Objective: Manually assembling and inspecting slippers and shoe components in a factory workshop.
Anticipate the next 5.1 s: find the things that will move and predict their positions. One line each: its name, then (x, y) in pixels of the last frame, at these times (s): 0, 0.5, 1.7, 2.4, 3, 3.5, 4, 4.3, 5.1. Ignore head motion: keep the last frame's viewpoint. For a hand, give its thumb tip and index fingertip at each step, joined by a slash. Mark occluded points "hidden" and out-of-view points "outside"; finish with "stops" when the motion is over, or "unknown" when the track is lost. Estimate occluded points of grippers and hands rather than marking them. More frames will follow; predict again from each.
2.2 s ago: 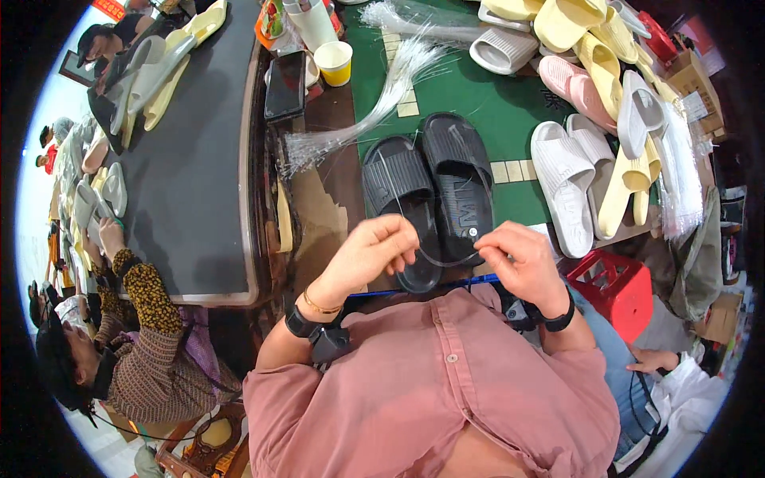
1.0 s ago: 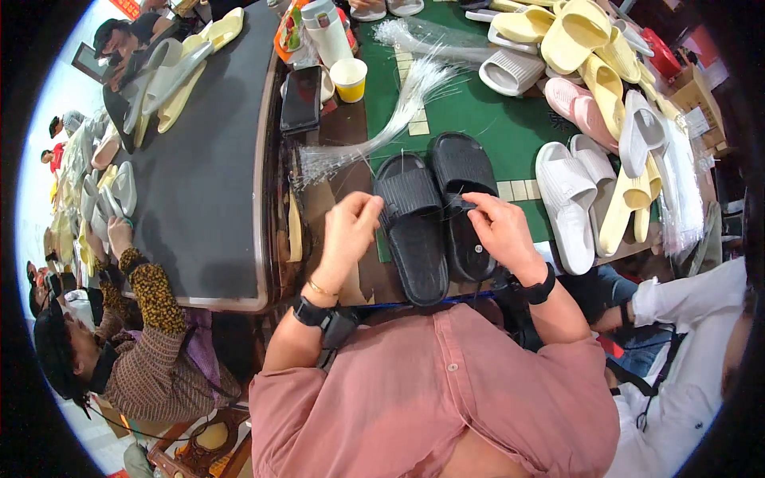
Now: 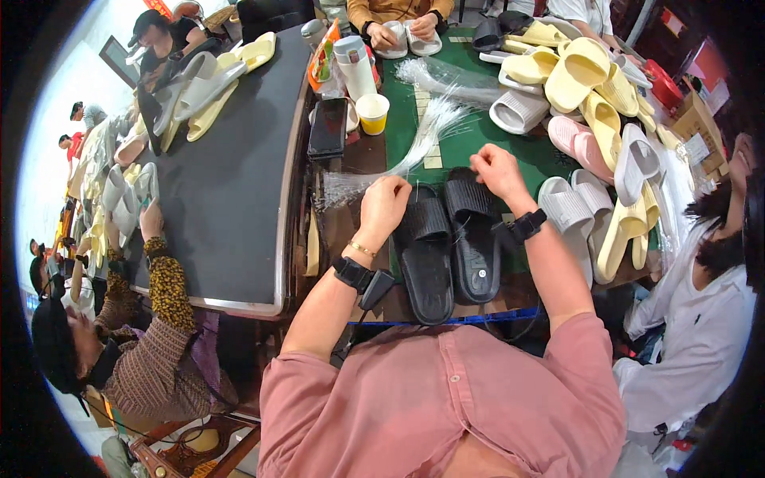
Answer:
black slide slipper: (424, 253) (424, 253) (424, 253) (424, 253) (424, 253) (424, 253) (424, 253) (422, 241) (589, 108)
black slide slipper: (473, 235) (473, 235) (473, 235) (473, 235) (473, 235) (473, 235) (477, 225) (474, 230) (629, 114)
white ribbed slide slipper: hidden hidden (201, 215) (201, 215) (207, 221) (203, 218) (202, 218) (211, 231) (356, 181)
white ribbed slide slipper: hidden hidden (205, 173) (205, 173) (205, 173) (207, 170) (210, 170) (221, 180) (423, 181)
clear plastic loop tie: (440, 203) (443, 181) (445, 182) (447, 182) hidden hidden hidden hidden hidden
left hand: (406, 187)/(402, 186) (436, 187)/(436, 184) (438, 190)/(438, 186) (441, 190)/(438, 187) (197, 191)/(184, 185) (195, 182)/(192, 179) (194, 187)/(190, 180) (202, 183)/(201, 192) (352, 233)/(359, 222)
right hand: (472, 161)/(479, 165) (453, 176)/(450, 172) (452, 179)/(450, 180) (455, 182)/(454, 184) (597, 155)/(592, 152) (471, 248)/(484, 235) (451, 223)/(455, 227) (447, 230)/(464, 234) (627, 115)/(630, 115)

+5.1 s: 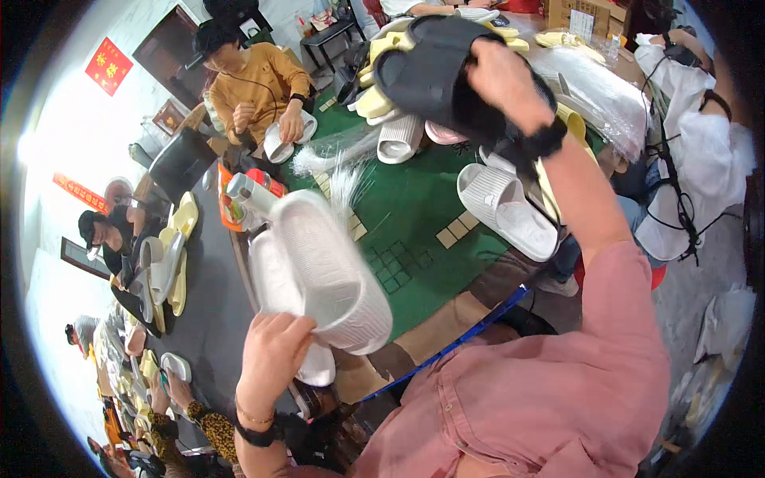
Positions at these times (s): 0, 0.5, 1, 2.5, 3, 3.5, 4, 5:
black slide slipper: (436, 93) (487, 76) stops
black slide slipper: (478, 62) (512, 63) stops
white ribbed slide slipper: (285, 305) (410, 316) (408, 316) (388, 307) (379, 313) stops
white ribbed slide slipper: (331, 272) (370, 268) (380, 274) (393, 283) (393, 283) (393, 283) (393, 283) (434, 262)
clear plastic loop tie: hidden hidden hidden hidden hidden (416, 278) (411, 305) hidden
left hand: (308, 340)/(307, 330) (395, 312)/(395, 304) (405, 325)/(366, 305) (374, 320)/(350, 300) (398, 311)/(384, 292) (426, 302)/(423, 295) (415, 330)/(414, 330) (419, 316)/(407, 299)
right hand: (470, 69)/(475, 65) (442, 217)/(445, 200) (425, 264)/(435, 244) (575, 262)/(548, 257) (591, 251)/(568, 243) (616, 242)/(596, 231) (633, 234)/(617, 222) (459, 241)/(447, 217)

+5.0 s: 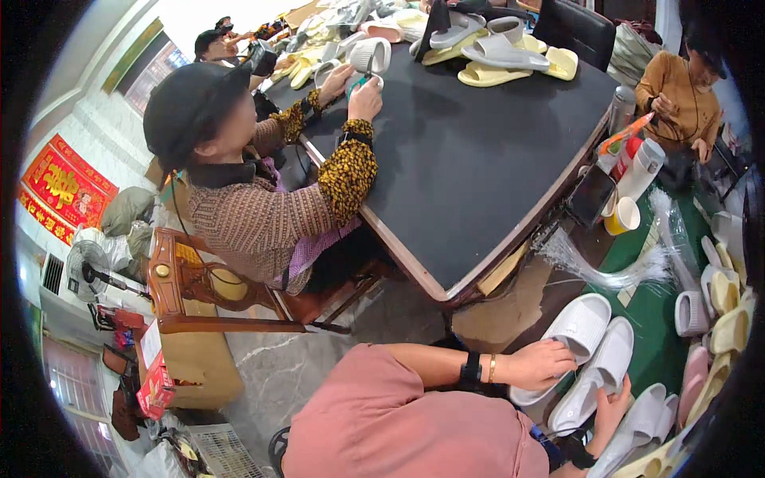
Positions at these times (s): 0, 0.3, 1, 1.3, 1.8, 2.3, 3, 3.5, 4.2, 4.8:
clear plastic loop tie: hidden hidden hidden (586, 365) (586, 353) (574, 366) (567, 388) (539, 398) (564, 372) hidden
left hand: (555, 380)/(574, 368) (556, 380)/(569, 373) (570, 390)/(584, 378) (571, 384)/(578, 377) (575, 332)/(576, 328) (559, 368)/(563, 366) (541, 373)/(551, 370) (519, 391)/(519, 387) (542, 354)/(563, 347) (578, 291)/(567, 285)
right hand: (604, 391)/(624, 374) (605, 386)/(622, 374) (602, 382)/(613, 365) (583, 373)/(593, 352) (594, 385)/(591, 385) (577, 379)/(577, 377) (573, 413)/(579, 410) (553, 410)/(557, 409) (573, 387)/(584, 378) (581, 381)/(588, 363)

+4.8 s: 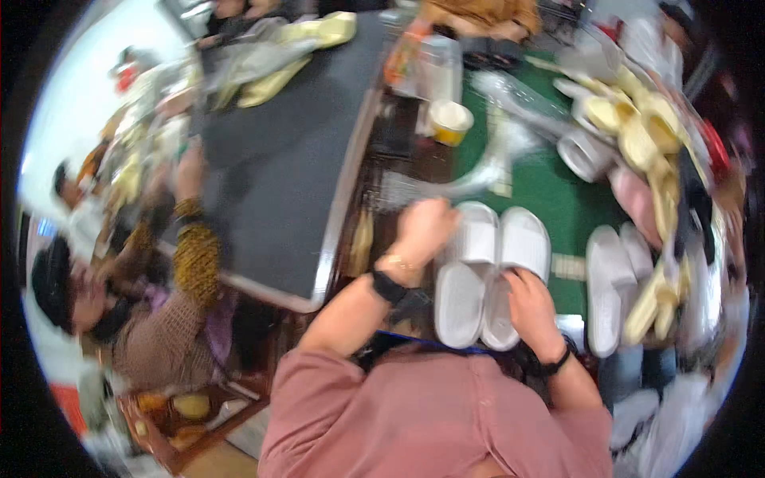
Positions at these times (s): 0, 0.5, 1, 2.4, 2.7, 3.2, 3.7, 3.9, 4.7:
left hand: (456, 217)/(443, 219) (467, 219)/(467, 218) (465, 217)/(450, 216) (471, 210)/(470, 211) (469, 211)/(469, 212) (469, 210)/(468, 211) (500, 208)/(493, 211) (498, 214)/(494, 213) (499, 223)/(502, 217)
right hand: (516, 291)/(511, 272) (537, 304)/(531, 286) (567, 240)/(567, 239) (551, 222)/(558, 222) (549, 227)/(555, 222) (546, 221)/(550, 219) (533, 209)/(533, 205) (524, 217)/(523, 218) (553, 220)/(553, 211)

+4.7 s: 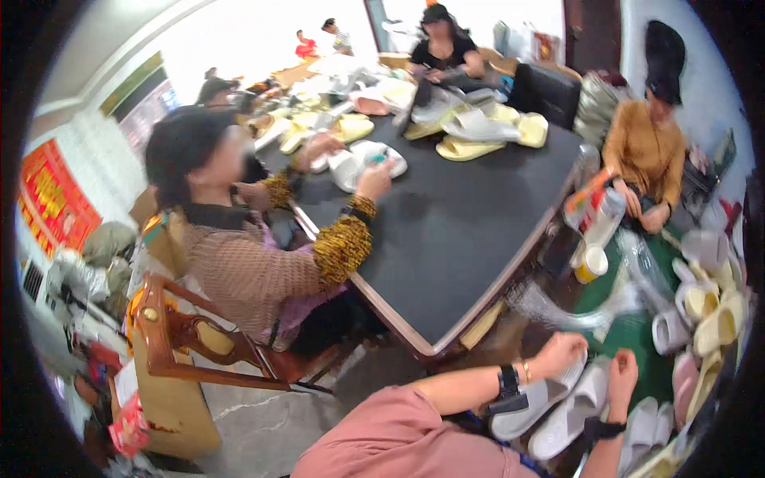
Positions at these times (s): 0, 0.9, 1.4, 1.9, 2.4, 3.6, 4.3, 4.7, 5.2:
clear plastic loop tie: hidden hidden hidden (560, 401) (567, 384) hidden (590, 346) stops
left hand: (580, 348)/(584, 345) (572, 339)/(574, 335) (584, 348)/(587, 345) (576, 338)/(577, 334) (580, 337)/(580, 334) (600, 350)/(602, 347) (587, 346)/(587, 336) stops
right hand: (616, 363)/(619, 356) (529, 438)/(539, 430) (555, 439)/(559, 443) (553, 450)/(557, 451) (564, 416)/(566, 418) (611, 387)/(617, 374) (598, 353)/(596, 348) stops

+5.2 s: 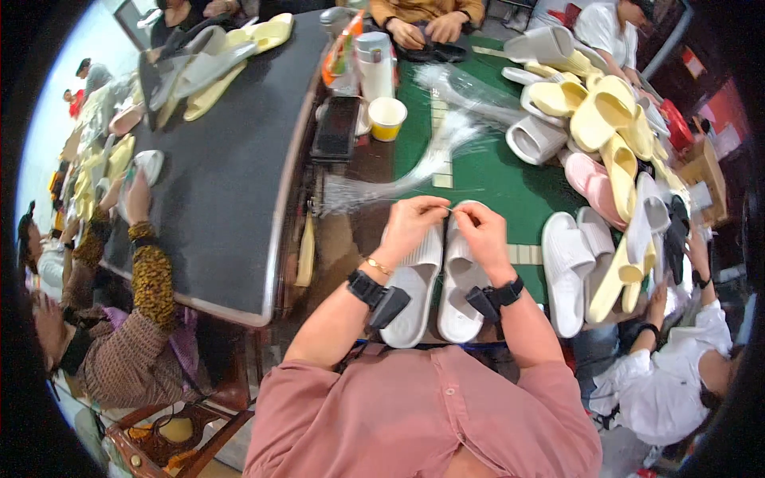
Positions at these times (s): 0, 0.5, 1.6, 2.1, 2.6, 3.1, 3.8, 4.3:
white ribbed slide slipper: (411, 277) (411, 277) (411, 277) (411, 277) (411, 277) (411, 277) (416, 280) (442, 257)
white ribbed slide slipper: (464, 277) (464, 277) (464, 277) (464, 277) (464, 277) (464, 277) (473, 269) (482, 216)
white ribbed slide slipper: hidden hidden (192, 214) (192, 214) (192, 214) (192, 214) (213, 207) (200, 206)
left hand: (444, 212)/(447, 204) (457, 211)/(457, 207) (461, 216)/(459, 213) (460, 215)/(459, 213) (461, 218)/(458, 215) (425, 195)/(422, 181) (199, 188)/(198, 165) (183, 188)/(181, 182)
right hand: (464, 214)/(461, 212) (471, 212)/(471, 213) (472, 213)/(472, 216) (472, 212)/(473, 215) (473, 215)/(473, 218) (480, 212)/(480, 206) (449, 278)/(468, 272) (473, 240)/(476, 245)

